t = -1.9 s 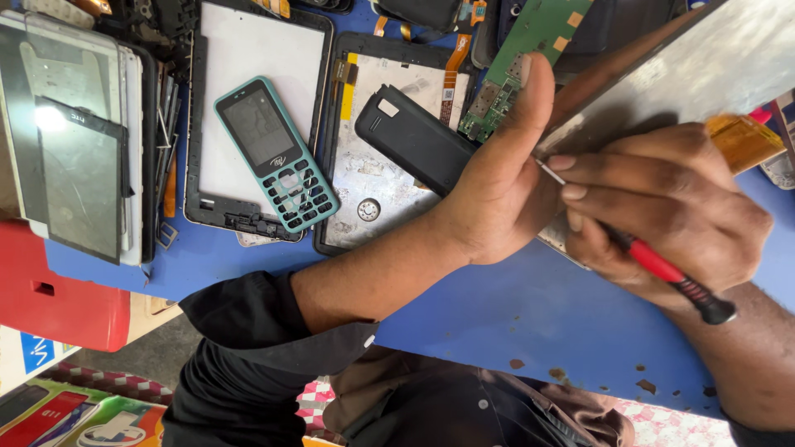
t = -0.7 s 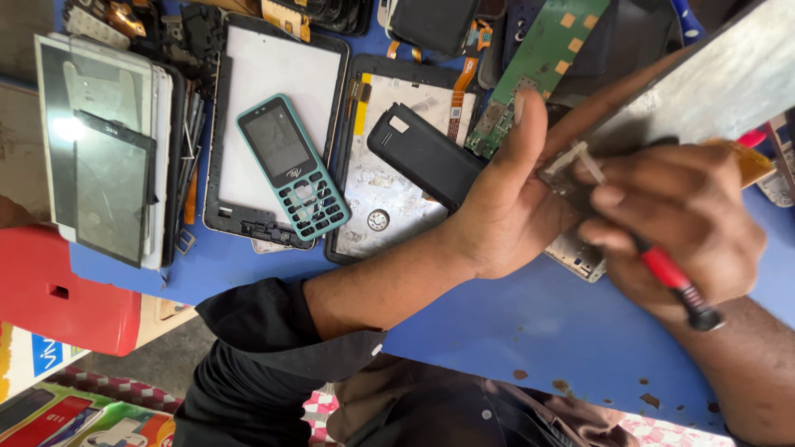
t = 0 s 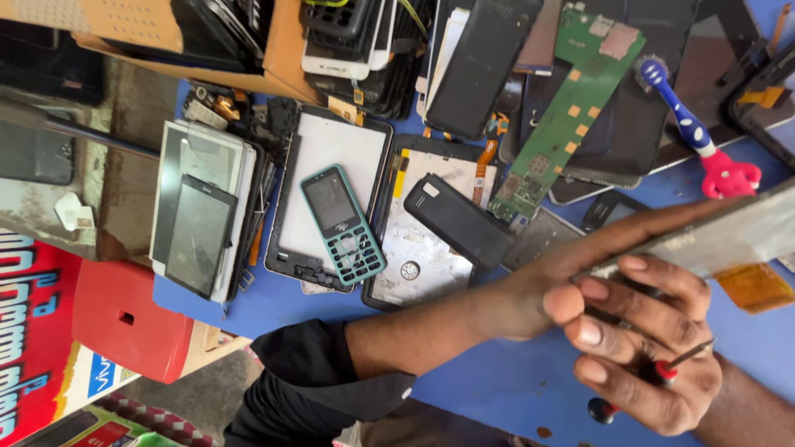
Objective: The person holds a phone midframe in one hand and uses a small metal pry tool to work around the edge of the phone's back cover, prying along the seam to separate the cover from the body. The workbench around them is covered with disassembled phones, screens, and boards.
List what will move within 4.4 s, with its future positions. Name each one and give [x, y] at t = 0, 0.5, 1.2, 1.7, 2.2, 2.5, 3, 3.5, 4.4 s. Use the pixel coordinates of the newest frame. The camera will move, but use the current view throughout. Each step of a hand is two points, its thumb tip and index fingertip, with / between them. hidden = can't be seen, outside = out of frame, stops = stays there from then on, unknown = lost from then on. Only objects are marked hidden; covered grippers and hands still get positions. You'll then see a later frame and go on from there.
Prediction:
red and black screwdriver: [661, 370] [664, 368] [684, 322] [689, 372] [615, 352] [616, 337] [621, 332] [605, 338] [635, 326]
silver metal-backed display panel: [714, 245] [744, 239] [773, 204] [692, 195] [720, 196] [701, 188] [693, 206] [692, 223] [656, 233]
left hand: [624, 294]/[716, 255] [635, 280]/[728, 257] [504, 272]/[690, 190] [503, 200]/[633, 204] [539, 193]/[633, 223] [518, 190]/[630, 209] [531, 188]/[629, 221] [541, 196]/[589, 174] [505, 256]/[651, 209]
right hand: [580, 356]/[591, 359] [576, 347]/[605, 353] [626, 268]/[617, 281] [680, 402]/[710, 293] [573, 293]/[589, 290] [573, 284]/[588, 279] [580, 280]/[593, 277] [582, 285]/[585, 285] [582, 276]/[602, 273]

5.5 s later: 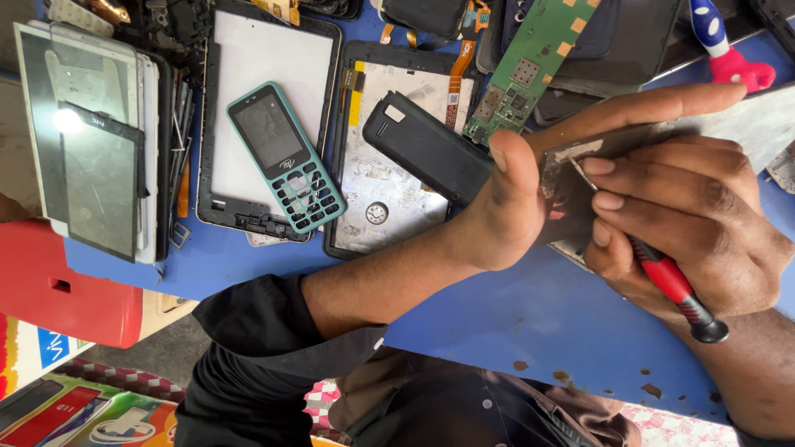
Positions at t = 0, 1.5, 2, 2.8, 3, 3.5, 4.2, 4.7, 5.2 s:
red and black screwdriver: [651, 261] [655, 259] [669, 234] [655, 237] [655, 239] [653, 245] [660, 242] [653, 242] [662, 245]
silver metal-backed display panel: [683, 139] [704, 153] [679, 139] [673, 138] [675, 137] [682, 138] [678, 137] [676, 143] [683, 146]
left hand: [509, 155]/[679, 119] [496, 164]/[671, 113] [466, 103]/[657, 106] [494, 115]/[653, 113] [496, 121]/[649, 123] [509, 120]/[655, 124] [510, 114]/[649, 119] [512, 118]/[660, 118] [518, 105]/[668, 117]
right hand: [585, 204]/[612, 199] [567, 205]/[588, 199] [581, 198]/[606, 176] [569, 188]/[597, 179] [566, 193]/[595, 180] [564, 204]/[591, 189] [565, 201]/[591, 184] [559, 184]/[592, 175] [568, 189]/[594, 178]

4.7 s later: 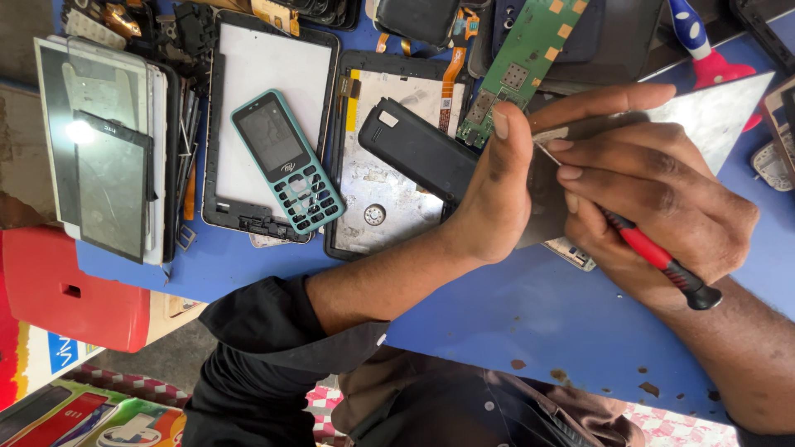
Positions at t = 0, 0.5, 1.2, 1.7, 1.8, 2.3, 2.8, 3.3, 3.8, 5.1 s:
left hand: [493, 118]/[637, 116] [498, 106]/[644, 115] [500, 108]/[638, 120] [501, 105]/[637, 117] [502, 105]/[638, 116] [500, 109]/[640, 118] [500, 109]/[637, 118] [496, 113]/[632, 117] [496, 102]/[634, 119] [497, 104]/[634, 115]
right hand: [542, 180]/[570, 171] [551, 185]/[573, 174] [547, 191]/[568, 177] [549, 193]/[571, 175] [548, 198]/[569, 180] [549, 197]/[568, 179] [543, 191]/[564, 180] [532, 200]/[555, 186] [549, 182]/[576, 169] [553, 181]/[573, 165]

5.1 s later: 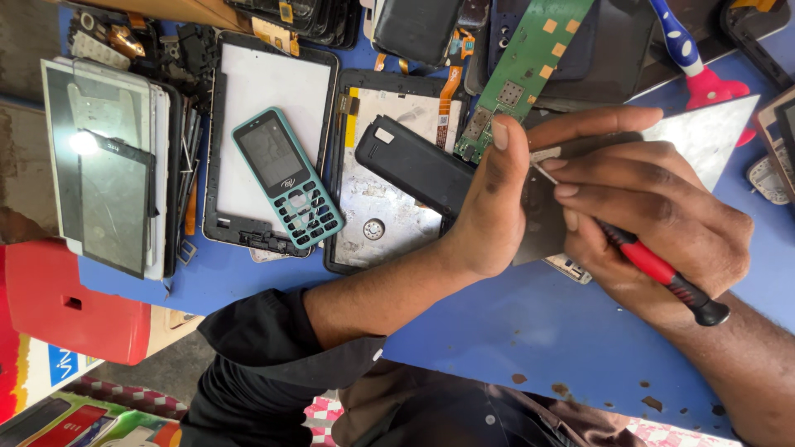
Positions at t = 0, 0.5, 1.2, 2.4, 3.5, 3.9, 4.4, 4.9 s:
red and black screwdriver: [632, 250] [635, 249] [631, 244] [628, 247] [631, 265] [614, 271] [623, 272] [627, 279]
silver metal-backed display panel: [641, 159] [642, 157] [642, 163] [644, 163] [651, 165] [654, 168] stops
left hand: [491, 126]/[628, 135] [492, 124]/[631, 136] [491, 124]/[635, 135] [500, 139]/[630, 141] [501, 153]/[630, 142] [497, 156]/[635, 147] [499, 172]/[639, 150] [499, 178]/[637, 152]
right hand: [549, 199]/[568, 185] [550, 194]/[569, 182] [557, 197]/[577, 183] [546, 203]/[570, 189] [547, 208]/[569, 197] [534, 220]/[551, 208] [543, 222]/[575, 210] [546, 226]/[578, 218]

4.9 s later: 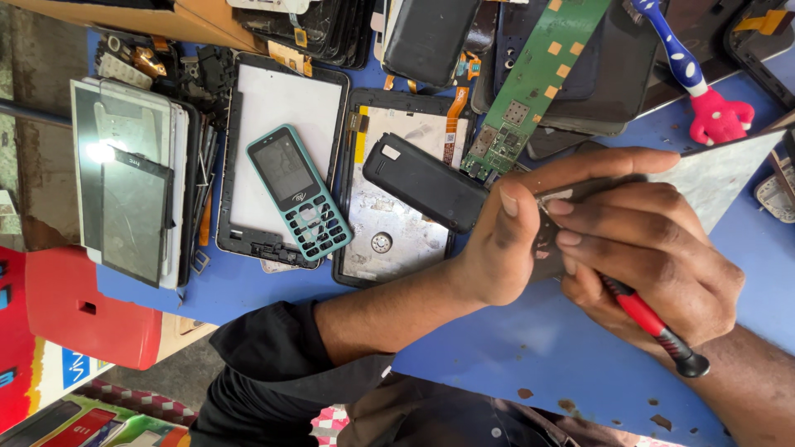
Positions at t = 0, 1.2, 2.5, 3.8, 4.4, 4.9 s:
red and black screwdriver: [629, 300] [633, 301] [636, 290] [634, 276] [658, 281] [645, 315]
silver metal-backed display panel: [658, 195] [665, 196] [659, 192] [670, 168] [678, 178] [654, 177]
left hand: [502, 203]/[638, 176] [506, 199]/[638, 179] [500, 183]/[639, 168] [458, 147]/[656, 115] [471, 161]/[669, 141] [485, 135]/[634, 133]
right hand: [549, 247]/[580, 240] [555, 244]/[583, 237] [555, 243]/[584, 228] [539, 243]/[592, 221] [588, 224]/[617, 222] [626, 302]/[589, 234]

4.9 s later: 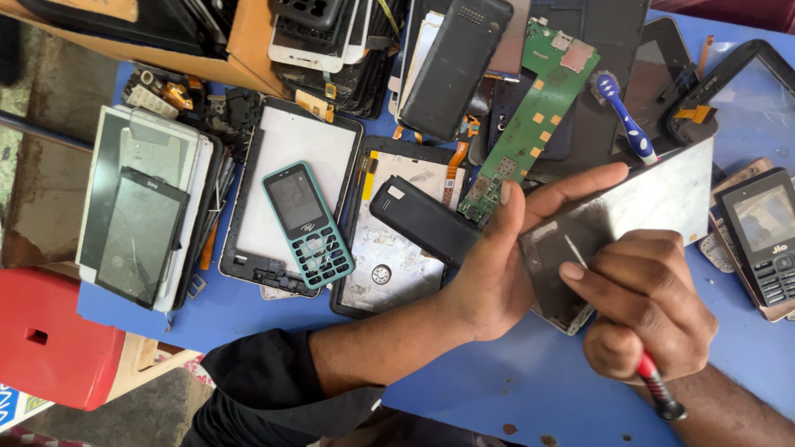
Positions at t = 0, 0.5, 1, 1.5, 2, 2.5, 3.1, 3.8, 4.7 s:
red and black screwdriver: [624, 333] [580, 331] [575, 334] [593, 331] [589, 337] [607, 324] [596, 317] [614, 308] [612, 293]
silver metal-backed display panel: [625, 223] [598, 202] [607, 201] [612, 203] [615, 205] [618, 206] [620, 203] [644, 196] [622, 194]
left hand: [496, 183]/[607, 190] [452, 155]/[569, 169] [452, 158]/[565, 184] [457, 162]/[574, 191] [462, 163]/[579, 193] [465, 165]/[588, 182] [484, 174]/[591, 178] [514, 185]/[604, 177] [496, 174]/[589, 184]
right hand: [609, 321]/[576, 267] [536, 280]/[544, 278] [522, 289]/[531, 283] [535, 287]/[549, 282] [527, 300]/[544, 295] [545, 285]/[569, 276] [535, 273]/[564, 267] [547, 264]/[578, 255] [562, 252]/[593, 234]

